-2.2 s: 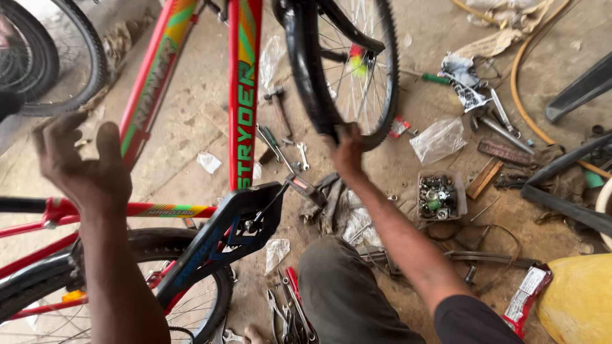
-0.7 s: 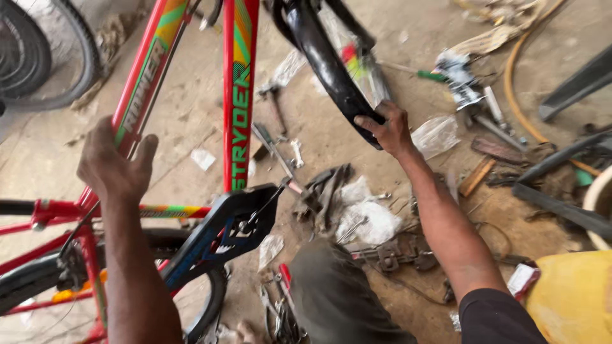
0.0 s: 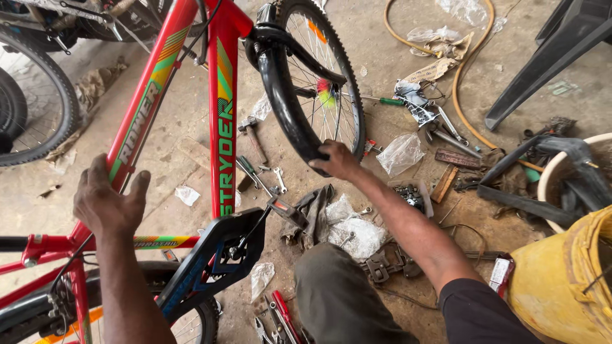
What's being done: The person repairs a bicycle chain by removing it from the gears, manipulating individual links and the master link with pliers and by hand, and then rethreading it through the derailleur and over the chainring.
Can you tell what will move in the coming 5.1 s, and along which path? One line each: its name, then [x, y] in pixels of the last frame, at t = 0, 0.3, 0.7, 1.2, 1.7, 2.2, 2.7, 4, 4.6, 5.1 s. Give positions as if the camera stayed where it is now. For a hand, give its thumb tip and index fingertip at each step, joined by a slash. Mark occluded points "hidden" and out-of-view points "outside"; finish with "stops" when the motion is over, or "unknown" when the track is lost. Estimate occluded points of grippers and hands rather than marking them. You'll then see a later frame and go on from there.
red bicycle: [203, 241] [203, 242] [190, 263] stops
bicycle pedal: [287, 211] [287, 211] [287, 211] [255, 212] [267, 217] [275, 215] [280, 254] [246, 313] [258, 296] [265, 269]
left hand: [145, 177]/[105, 159] [146, 184]/[104, 165] [152, 228]/[123, 220] [195, 336]/[208, 315] outside outside outside [203, 302]/[208, 295] [201, 293]/[210, 277] [202, 298]/[207, 290]
right hand: [312, 166]/[320, 153] [328, 132]/[336, 130] [274, 187]/[279, 170] [271, 204]/[268, 180] [286, 200]/[280, 176] [288, 201]/[287, 176] [285, 245]/[286, 219] [254, 302]/[258, 273] [273, 286]/[270, 266] [282, 257]/[273, 243]

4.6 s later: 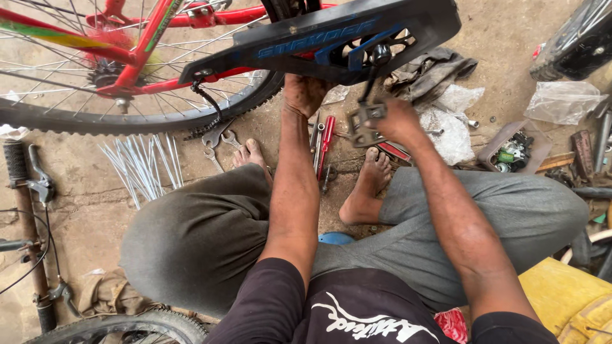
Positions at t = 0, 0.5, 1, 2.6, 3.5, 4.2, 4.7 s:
red bicycle: [301, 43] [301, 43] [301, 43] [334, 49] [377, 60] [313, 97] [313, 97]
bicycle pedal: [367, 125] [396, 110] [402, 108] [336, 125] stops
bicycle chain: [214, 107] [203, 111] [206, 101] hidden [231, 118] [214, 63] [184, 83]
left hand: [303, 62]/[323, 56] [300, 68]/[310, 65] [324, 78]/[323, 77] [400, 5]/[367, 6] [393, 23]/outside [233, 87]/[224, 80] [156, 63]/[153, 61]
right hand: [364, 127]/[372, 106] [393, 111]/[399, 90] [395, 106]/[408, 84] [335, 82]/[336, 75] [328, 74]/[330, 71] [346, 70]/[345, 63] [294, 122]/[304, 107]

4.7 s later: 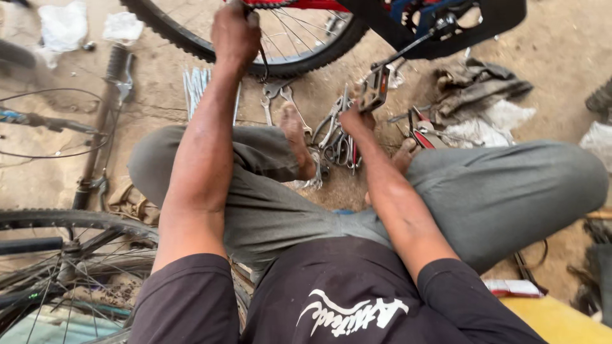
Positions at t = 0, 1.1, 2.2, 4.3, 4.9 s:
bicycle chain: [262, 53] [248, 11] [293, 22] [250, 5] outside
left hand: [252, 17]/[250, 17] [267, 19]/[257, 26] outside outside [224, 22]/[222, 5]
right hand: [343, 113]/[356, 104] [261, 67]/[262, 71] outside outside outside

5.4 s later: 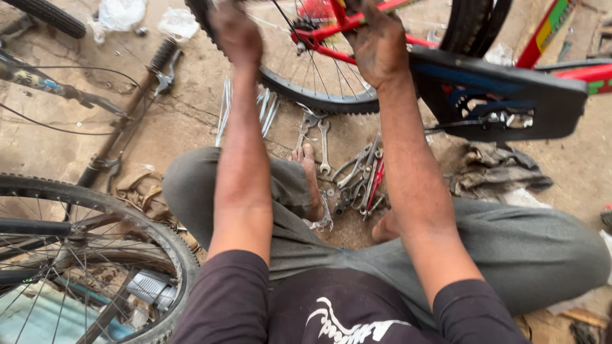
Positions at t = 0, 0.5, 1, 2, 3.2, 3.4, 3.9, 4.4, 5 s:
bicycle chain: [301, 27] [257, 57] [290, 53] [323, 64] [297, 66] [287, 62] [311, 56] [310, 57] [301, 57]
left hand: [241, 17]/[244, 13] [208, 79]/[208, 75] [270, 40]/[270, 40] [356, 83]/[356, 87] [363, 92]/[359, 90] [310, 84]/[299, 81] [332, 71]/[327, 68] [333, 68]/[314, 63] [325, 66]/[326, 67]
right hand: [369, 9]/outside [329, 90]/[328, 82] [328, 141]/[330, 136] [388, 106]/[382, 102] [386, 101]/[373, 99] [386, 105]/[379, 105] [381, 110]/[372, 109] stops

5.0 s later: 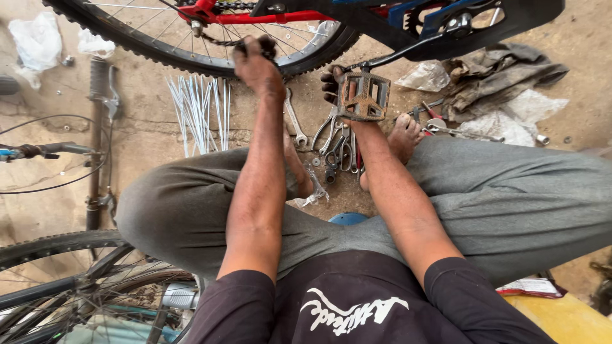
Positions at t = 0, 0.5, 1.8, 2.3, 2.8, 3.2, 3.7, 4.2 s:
bicycle chain: [225, 42] [271, 53] [202, 35] stops
plastic box of nuts and bolts: hidden hidden [567, 196] [567, 196] [567, 196] [549, 199] [524, 172] [540, 179]
left hand: [256, 41]/[259, 41] [308, 59]/[310, 64] [341, 58]/[337, 68] [592, 50]/[593, 22] outside outside [606, 133]/[587, 129] [604, 132]/[588, 131]
right hand: [335, 69]/[329, 71] [325, 64]/[314, 64] outside [499, 195]/[498, 188] [475, 164]/[471, 156] [569, 216]/[572, 221] [514, 196]/[521, 195] [529, 172]/[547, 163]

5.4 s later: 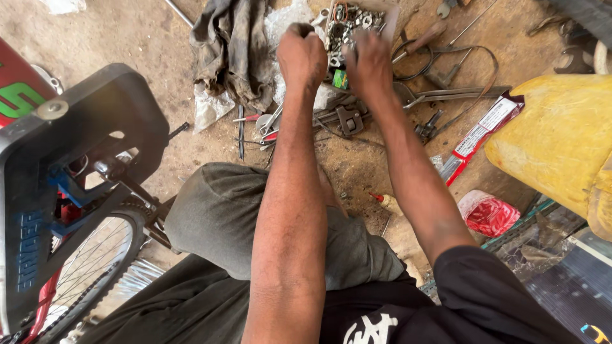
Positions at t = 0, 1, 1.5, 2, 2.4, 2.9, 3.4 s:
plastic box of nuts and bolts: [356, 40] [358, 43] [359, 44] [363, 52] [363, 54] [347, 73] [347, 73]
left hand: [309, 38]/[311, 32] [311, 28]/[308, 25] [307, 34]/[306, 28] [306, 33]/[304, 29] [306, 30]/[303, 28] [299, 28]/[297, 26] [293, 20]/[290, 28]
right hand: [347, 47]/[349, 41] [333, 49]/[355, 24] [329, 85]/[326, 73] [358, 63]/[366, 40] [387, 43]/[388, 45] [295, 144]/[297, 136] [361, 98]/[356, 91]

